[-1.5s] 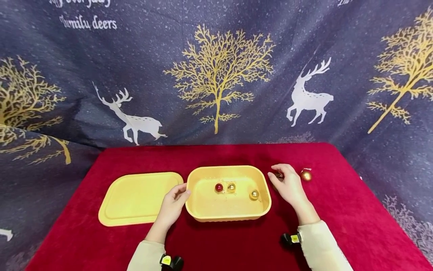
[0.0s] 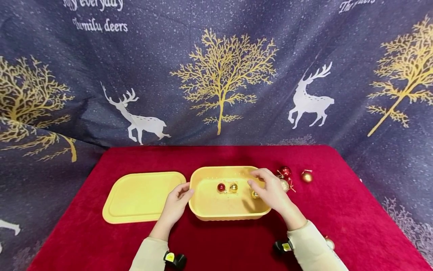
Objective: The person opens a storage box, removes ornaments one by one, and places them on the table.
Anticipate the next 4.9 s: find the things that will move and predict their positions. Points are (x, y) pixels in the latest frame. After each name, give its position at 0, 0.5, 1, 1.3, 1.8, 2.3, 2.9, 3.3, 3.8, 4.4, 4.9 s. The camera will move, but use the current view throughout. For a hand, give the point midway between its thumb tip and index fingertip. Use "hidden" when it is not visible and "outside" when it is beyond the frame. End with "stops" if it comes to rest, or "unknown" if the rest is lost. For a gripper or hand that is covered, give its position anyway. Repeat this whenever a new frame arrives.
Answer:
right hand: (249, 179) (241, 180) (233, 184) (231, 187) (230, 190) (229, 192) (230, 193) (232, 194) (230, 192) (231, 188) (236, 183)

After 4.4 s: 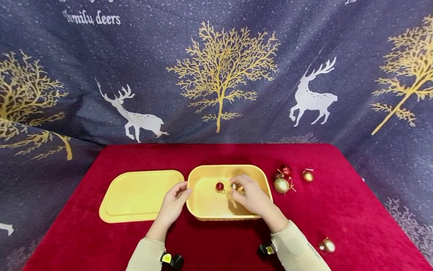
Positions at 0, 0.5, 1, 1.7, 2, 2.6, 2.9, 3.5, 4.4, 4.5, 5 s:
small shiny gold ball ornament: (235, 186) (239, 181) (249, 176) (267, 166) (271, 165) (279, 163) (282, 165) (293, 172) (290, 183) (290, 183) hidden
right hand: (230, 187) (235, 183) (245, 177) (265, 167) (268, 165) (277, 163) (280, 166) (291, 173) (291, 183) (289, 181) (277, 175)

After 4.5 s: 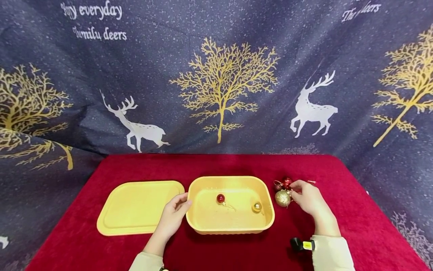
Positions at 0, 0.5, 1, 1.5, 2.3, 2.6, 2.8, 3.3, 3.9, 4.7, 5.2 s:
small shiny gold ball ornament: (257, 207) (257, 207) (257, 207) (257, 207) (254, 207) (253, 206) (252, 205) (251, 204) (253, 199) (268, 186) (284, 183)
right hand: (291, 192) (279, 186) (268, 192) (258, 198) (252, 209) (254, 210) (255, 209) (250, 208) (248, 200) (266, 186) (283, 182)

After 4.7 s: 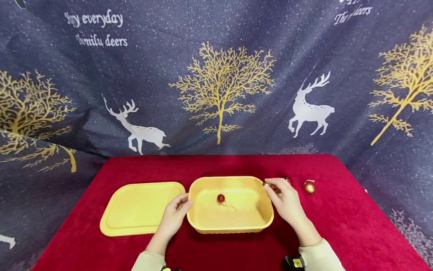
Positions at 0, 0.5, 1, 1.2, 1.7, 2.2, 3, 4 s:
small shiny gold ball ornament: (267, 185) (282, 183) (288, 184) (288, 188) (288, 191) (286, 192) hidden hidden
large glittery gold ball ornament: (281, 197) (281, 197) (281, 197) (281, 197) (281, 199) (279, 201) (284, 211) (284, 211)
right hand: (265, 186) (281, 181) (288, 184) (288, 187) (287, 189) (285, 190) (274, 190) (246, 193)

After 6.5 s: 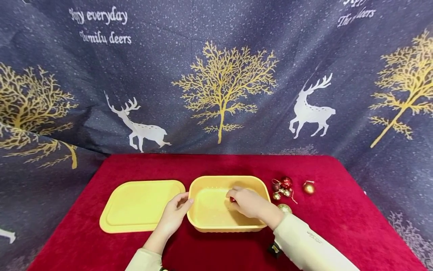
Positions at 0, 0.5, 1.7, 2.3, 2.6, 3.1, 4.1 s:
small shiny red ball ornament: (233, 199) (240, 198) (268, 187) (281, 191) (280, 191) (281, 193) hidden
left hand: (191, 197) (190, 197) (191, 197) (191, 197) (190, 198) (190, 197) (183, 190)
right hand: (228, 202) (236, 200) (263, 188) (277, 193) (279, 192) (279, 193) (278, 182)

